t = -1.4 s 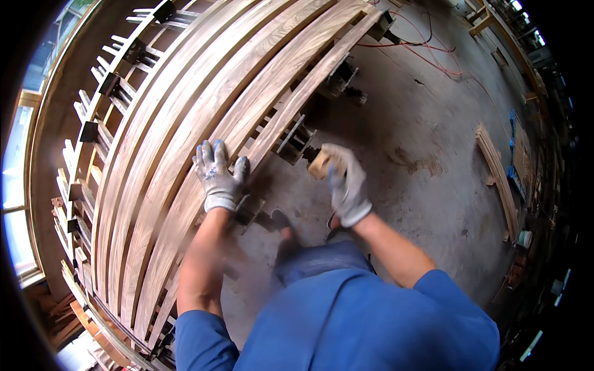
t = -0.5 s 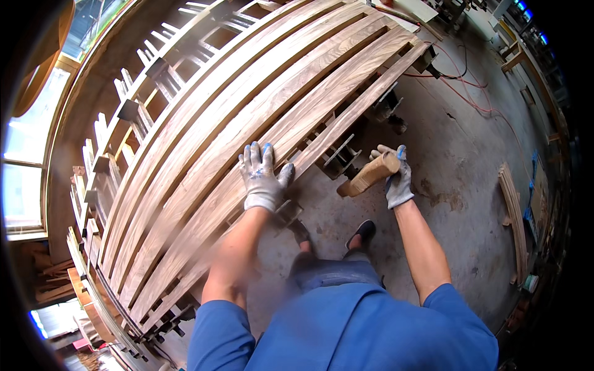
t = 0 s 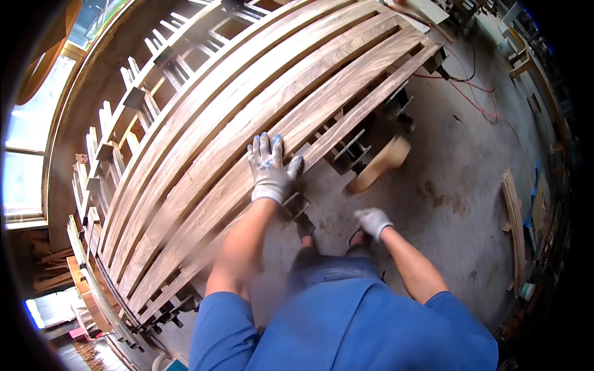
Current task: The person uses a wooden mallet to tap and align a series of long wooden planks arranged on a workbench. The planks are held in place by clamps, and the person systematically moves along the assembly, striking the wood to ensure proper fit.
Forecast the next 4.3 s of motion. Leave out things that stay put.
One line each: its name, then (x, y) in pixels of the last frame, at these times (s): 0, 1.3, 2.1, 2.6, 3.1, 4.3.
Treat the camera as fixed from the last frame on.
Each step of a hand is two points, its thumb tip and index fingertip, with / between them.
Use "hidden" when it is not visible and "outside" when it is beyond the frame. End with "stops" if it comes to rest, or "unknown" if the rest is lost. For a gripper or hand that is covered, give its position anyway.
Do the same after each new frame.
wooden clamp-tightening handle: (377, 167) (375, 169) (377, 167) (364, 185) (365, 183) (379, 172)
right hand: (361, 217)/(359, 215) (347, 229)/(347, 237) (396, 149)/(394, 148) (373, 196)/(377, 202) (399, 156)/(383, 162) (397, 167)/(381, 173)

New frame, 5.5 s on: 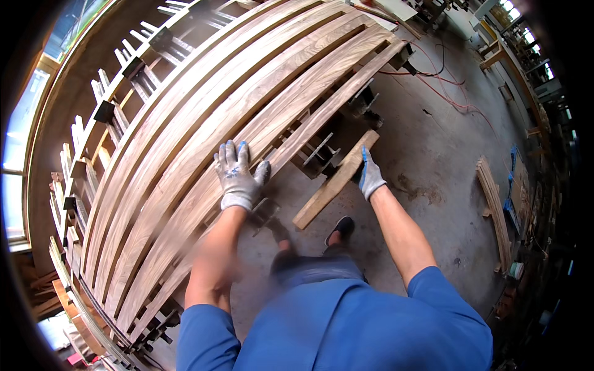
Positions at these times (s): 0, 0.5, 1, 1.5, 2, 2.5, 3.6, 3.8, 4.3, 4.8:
wooden clamp-tightening handle: (338, 180) (343, 170) (337, 177) (377, 171) (383, 133) (373, 120) (369, 131) (373, 119) (370, 129) (357, 147)
left hand: (262, 166)/(241, 145) (261, 166)/(240, 145) (259, 166)/(239, 145) (252, 169)/(234, 147) (253, 159)/(234, 143) (301, 108)/(282, 89) (310, 103)/(288, 84) (307, 106)/(284, 88) stops
right hand: (362, 146)/(352, 152) (320, 228)/(321, 222) (345, 152)/(341, 163) (381, 147)/(380, 156) (387, 111)/(388, 121) (372, 105)/(375, 111) (379, 117)/(370, 118) (400, 94)/(381, 99) (347, 159)/(334, 162) (385, 110)/(374, 111)

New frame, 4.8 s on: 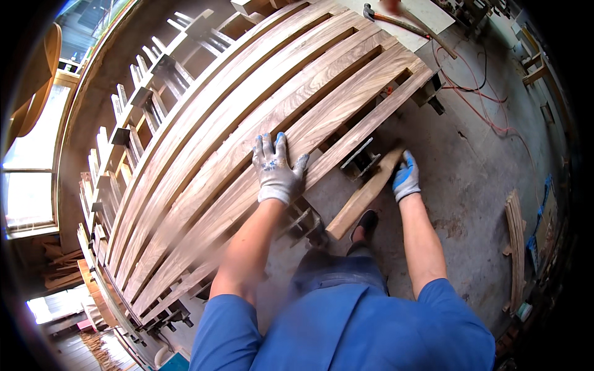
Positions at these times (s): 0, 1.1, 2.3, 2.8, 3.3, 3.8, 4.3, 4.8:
wooden clamp-tightening handle: (368, 192) (381, 182) (379, 179) (381, 182) (374, 189) (372, 190) (370, 186) (367, 188)
right hand: (408, 153)/(396, 151) (365, 192)/(338, 193) (335, 230)/(331, 220) (369, 195)/(349, 191) (397, 143)/(391, 145) (348, 216)/(344, 206) (339, 214)/(334, 204) (359, 231)/(374, 202)

